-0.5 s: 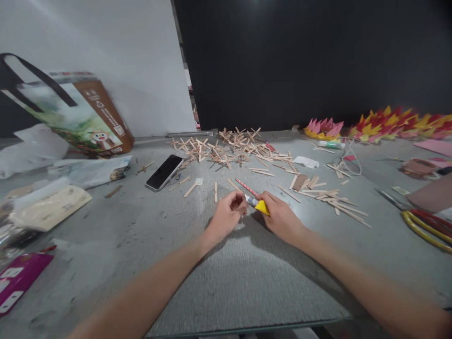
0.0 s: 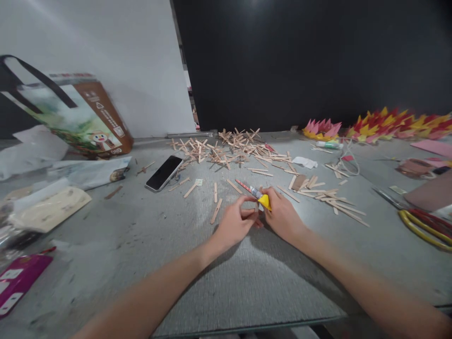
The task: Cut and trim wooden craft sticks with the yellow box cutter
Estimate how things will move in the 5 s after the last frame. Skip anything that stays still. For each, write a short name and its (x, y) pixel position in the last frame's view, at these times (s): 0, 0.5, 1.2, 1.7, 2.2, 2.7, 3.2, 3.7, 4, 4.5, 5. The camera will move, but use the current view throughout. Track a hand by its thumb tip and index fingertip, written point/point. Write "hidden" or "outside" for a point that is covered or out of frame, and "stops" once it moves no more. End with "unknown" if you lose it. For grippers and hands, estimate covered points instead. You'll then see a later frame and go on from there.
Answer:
yellow and black box cutter: (263, 200) (261, 205) (272, 199) (269, 202) (266, 210) (266, 210) (268, 219) (272, 201) (276, 201) (267, 209) (266, 208)
wooden craft stick: (253, 212) (247, 210) (239, 200) (242, 193) (242, 194) (246, 195) (246, 197) (254, 201) (257, 206) (247, 192) (247, 193)
left hand: (262, 214)/(258, 204) (255, 220)/(254, 210) (254, 200)/(239, 199) (254, 201)/(245, 198) (249, 204)/(246, 198) (250, 204)/(249, 199) (250, 207)/(248, 202) (254, 208)/(251, 207) (255, 205)/(255, 215) (250, 197)/(250, 197) (250, 198)/(249, 200)
right hand: (266, 204)/(259, 197) (251, 206)/(252, 207) (261, 197)/(268, 207) (260, 202)/(259, 199) (257, 208)/(256, 216) (257, 209)/(256, 216) (254, 208)/(260, 222) (258, 204)/(260, 198) (259, 200)/(263, 202) (258, 205)/(253, 201) (258, 206)/(252, 205)

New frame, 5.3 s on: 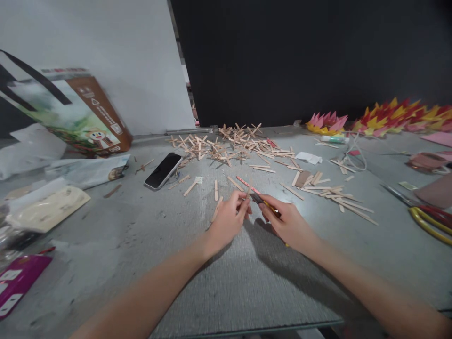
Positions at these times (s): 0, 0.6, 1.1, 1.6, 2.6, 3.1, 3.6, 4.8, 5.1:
yellow and black box cutter: (270, 207) (269, 209) (269, 219) (278, 219) (271, 206) (275, 202) (272, 211) (267, 202) (271, 202)
wooden craft stick: (246, 196) (248, 196) (249, 190) (252, 193) (253, 205) (254, 203) stops
left hand: (251, 199)/(249, 202) (250, 201)/(249, 205) (254, 197)/(249, 203) (253, 200)/(252, 205) (254, 198)/(251, 208) (252, 197)/(247, 205) (251, 196)/(245, 208) (255, 209)/(252, 216) (255, 207)/(252, 215)
right hand: (260, 206)/(252, 206) (260, 207)/(254, 211) (257, 204)/(252, 206) (262, 199)/(264, 207) (254, 206)/(261, 210) (258, 204)/(266, 206) (263, 208)/(259, 208) (265, 203)/(262, 201) (261, 200)/(263, 202)

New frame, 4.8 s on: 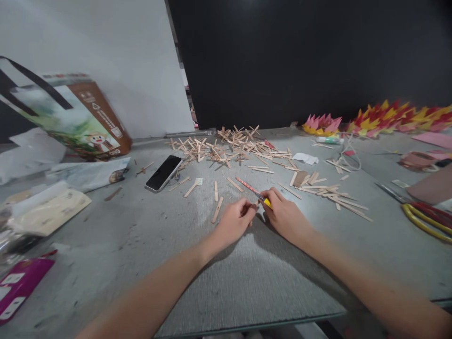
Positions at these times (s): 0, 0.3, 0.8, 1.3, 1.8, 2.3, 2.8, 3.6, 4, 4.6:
yellow and black box cutter: (266, 202) (270, 201) (269, 201) (268, 203) (276, 201) (269, 206) (267, 199) (264, 186) (263, 188) (261, 189)
wooden craft stick: (255, 206) (256, 203) (258, 203) (258, 204) (256, 196) (252, 200) (238, 184) (241, 176) stops
left hand: (254, 208)/(252, 216) (254, 207)/(251, 214) (257, 211)/(253, 218) (259, 215)/(254, 220) (259, 208)/(252, 214) (253, 198)/(248, 208) (243, 182)/(241, 190) (248, 176)/(239, 171) stops
right hand: (264, 203)/(261, 201) (260, 199)/(262, 202) (262, 199)/(263, 203) (262, 203)/(260, 205) (263, 198)/(263, 196) (260, 204)/(257, 201) (258, 199)/(256, 188) (260, 192)/(259, 176) (263, 191)/(252, 178) (263, 192)/(252, 179)

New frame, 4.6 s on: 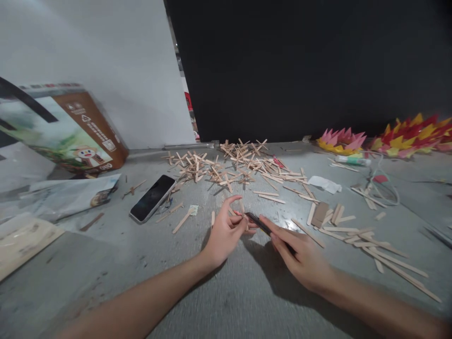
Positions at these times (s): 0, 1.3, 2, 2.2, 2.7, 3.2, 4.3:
yellow and black box cutter: (273, 234) (274, 244) (275, 245) (274, 243) (271, 247) (275, 249) (274, 241)
left hand: (254, 216)/(242, 199) (254, 222)/(252, 206) (256, 224)/(252, 208) (257, 223)/(250, 206) (255, 220)/(248, 201) stops
right hand: (274, 239)/(260, 218) (276, 249)/(260, 223) (276, 250)/(261, 224) (275, 248)/(261, 223) (270, 258)/(260, 224) (275, 257)/(261, 227) (274, 251)/(261, 222)

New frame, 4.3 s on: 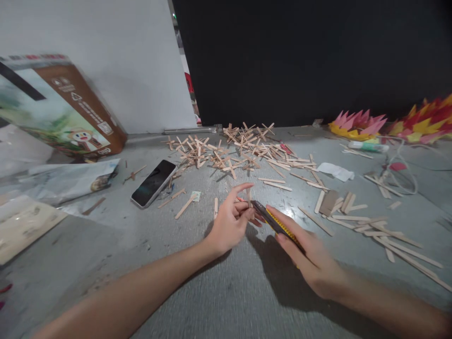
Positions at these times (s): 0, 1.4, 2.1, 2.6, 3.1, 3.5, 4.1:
left hand: (260, 207)/(252, 187) (255, 207)/(252, 188) (251, 212)/(252, 192) (253, 206)/(249, 187) (256, 208)/(253, 193) (258, 212)/(258, 198) (260, 213)/(258, 203)
right hand: (280, 238)/(267, 209) (279, 237)/(264, 209) (279, 231)/(262, 209) (281, 228)/(266, 208) (280, 233)/(265, 209) (282, 237)/(267, 210) (282, 240)/(268, 210)

